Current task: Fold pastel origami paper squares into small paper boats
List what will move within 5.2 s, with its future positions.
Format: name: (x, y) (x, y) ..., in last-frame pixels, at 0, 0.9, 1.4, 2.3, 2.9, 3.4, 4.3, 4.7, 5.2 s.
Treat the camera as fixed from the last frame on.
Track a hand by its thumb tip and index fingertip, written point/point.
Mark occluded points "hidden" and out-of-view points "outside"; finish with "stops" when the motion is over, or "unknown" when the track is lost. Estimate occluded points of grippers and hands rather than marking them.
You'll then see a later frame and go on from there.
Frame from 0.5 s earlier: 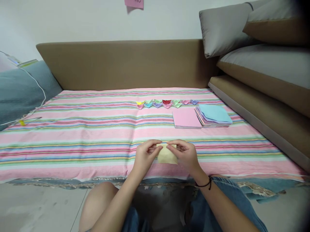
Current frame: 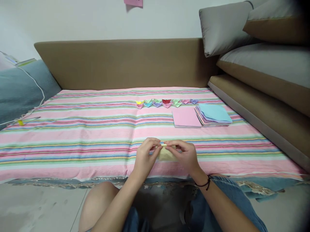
pale yellow origami paper: (166, 154) (168, 155) (167, 156) (168, 151) (167, 153) (160, 147) (165, 154) (166, 160) (167, 159)
left hand: (161, 146)/(163, 147) (164, 147)/(161, 149) (164, 147)/(157, 142) (164, 152)/(165, 147) (165, 163)/(169, 148) (157, 151)/(158, 138) (160, 146)/(160, 150) (164, 148)/(163, 152) (165, 149)/(164, 151)
right hand: (167, 146)/(166, 147) (168, 145)/(171, 143) (169, 145)/(174, 137) (170, 145)/(174, 139) (165, 152)/(170, 138) (166, 153)/(171, 140) (165, 150)/(167, 155) (165, 149)/(164, 154) (166, 148)/(166, 150)

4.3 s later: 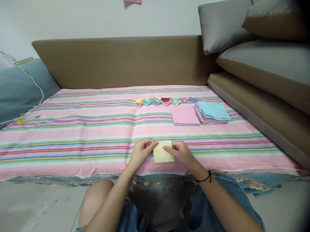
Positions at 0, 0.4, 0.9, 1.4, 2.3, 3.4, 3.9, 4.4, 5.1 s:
pale yellow origami paper: (163, 151) (165, 157) (166, 156) (159, 153) (166, 149) (165, 146) (163, 144) stops
left hand: (159, 143)/(159, 147) (162, 145)/(161, 150) (163, 146)/(163, 148) (158, 143)/(157, 145) (162, 147)/(160, 147) (162, 149)/(159, 145) (158, 144)/(154, 144) (158, 144)/(153, 142) (157, 144)/(153, 142)
right hand: (163, 147)/(165, 152) (164, 146)/(163, 151) (165, 145)/(165, 147) (166, 144)/(166, 147) (167, 143)/(169, 146) (169, 143)/(171, 146) (170, 142)/(171, 144) (169, 144)/(177, 138) (169, 144)/(170, 142)

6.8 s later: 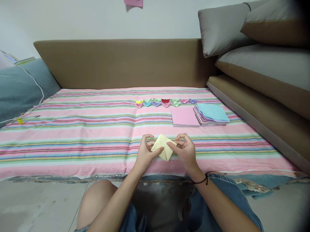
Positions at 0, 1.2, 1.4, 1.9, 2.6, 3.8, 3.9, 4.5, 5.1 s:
left hand: (164, 147)/(153, 139) (161, 146)/(150, 139) (163, 149)/(153, 138) (163, 149)/(154, 138) (160, 147)/(151, 138) (164, 148)/(153, 138) (163, 148)/(152, 139) (162, 147)/(150, 140) (157, 143)/(144, 136)
right hand: (169, 142)/(178, 140) (168, 145)/(170, 136) (166, 147)/(171, 136) (166, 148)/(171, 137) (167, 147)/(174, 136) (164, 148)/(172, 138) (164, 148)/(173, 138) (166, 147)/(175, 139) (170, 142)/(178, 136)

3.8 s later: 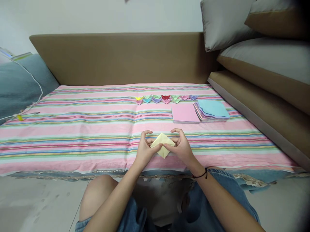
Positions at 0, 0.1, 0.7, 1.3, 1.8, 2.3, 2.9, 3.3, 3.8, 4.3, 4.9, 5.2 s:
left hand: (163, 144)/(153, 134) (163, 144)/(151, 135) (162, 143)/(149, 136) (157, 139)/(144, 132) (155, 140)/(147, 132) (157, 140)/(159, 138) (158, 141)/(163, 136) (158, 142)/(159, 141) (162, 145)/(152, 139) (161, 144)/(150, 138) (154, 140)/(141, 133) (155, 140)/(148, 137)
right hand: (164, 144)/(172, 134) (164, 144)/(172, 134) (165, 143)/(174, 135) (170, 138)/(177, 132) (170, 138)/(177, 133) (167, 141)/(163, 137) (170, 136)/(167, 135) (168, 138)/(166, 137) (164, 144)/(165, 140) (164, 145)/(166, 139) (169, 139)/(173, 137) (169, 139)/(168, 140)

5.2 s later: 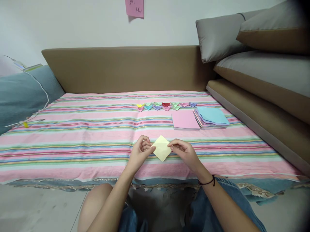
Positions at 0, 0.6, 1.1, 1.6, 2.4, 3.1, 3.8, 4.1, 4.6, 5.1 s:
left hand: (156, 147)/(150, 144) (158, 151)/(160, 150) (162, 150)/(157, 149) (160, 147)/(156, 149) (160, 147)/(156, 149) (161, 148)/(151, 142) (164, 151)/(152, 143) (162, 149)/(150, 142) (158, 148)/(146, 139) (153, 142)/(150, 139)
right hand: (170, 146)/(169, 147) (170, 151)/(168, 146) (169, 146)/(171, 147) (169, 146)/(172, 147) (170, 146)/(174, 147) (170, 146)/(179, 143) (166, 151)/(174, 141) (167, 149)/(178, 139) (171, 145)/(180, 138) (173, 143)/(179, 137)

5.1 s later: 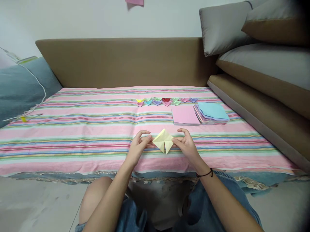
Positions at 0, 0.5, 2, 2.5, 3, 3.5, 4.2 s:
pale yellow origami paper: (164, 141) (162, 143) (165, 147) stops
left hand: (152, 136)/(150, 134) (155, 140)/(149, 137) (161, 144)/(159, 146) (160, 143)/(158, 146) (161, 143)/(158, 146) (161, 143)/(156, 145) (165, 146)/(153, 141)
right hand: (172, 138)/(179, 132) (171, 140)/(171, 136) (164, 145)/(165, 145) (164, 145)/(165, 144) (163, 146)/(166, 144) (164, 145)/(167, 144) (165, 145)/(169, 143)

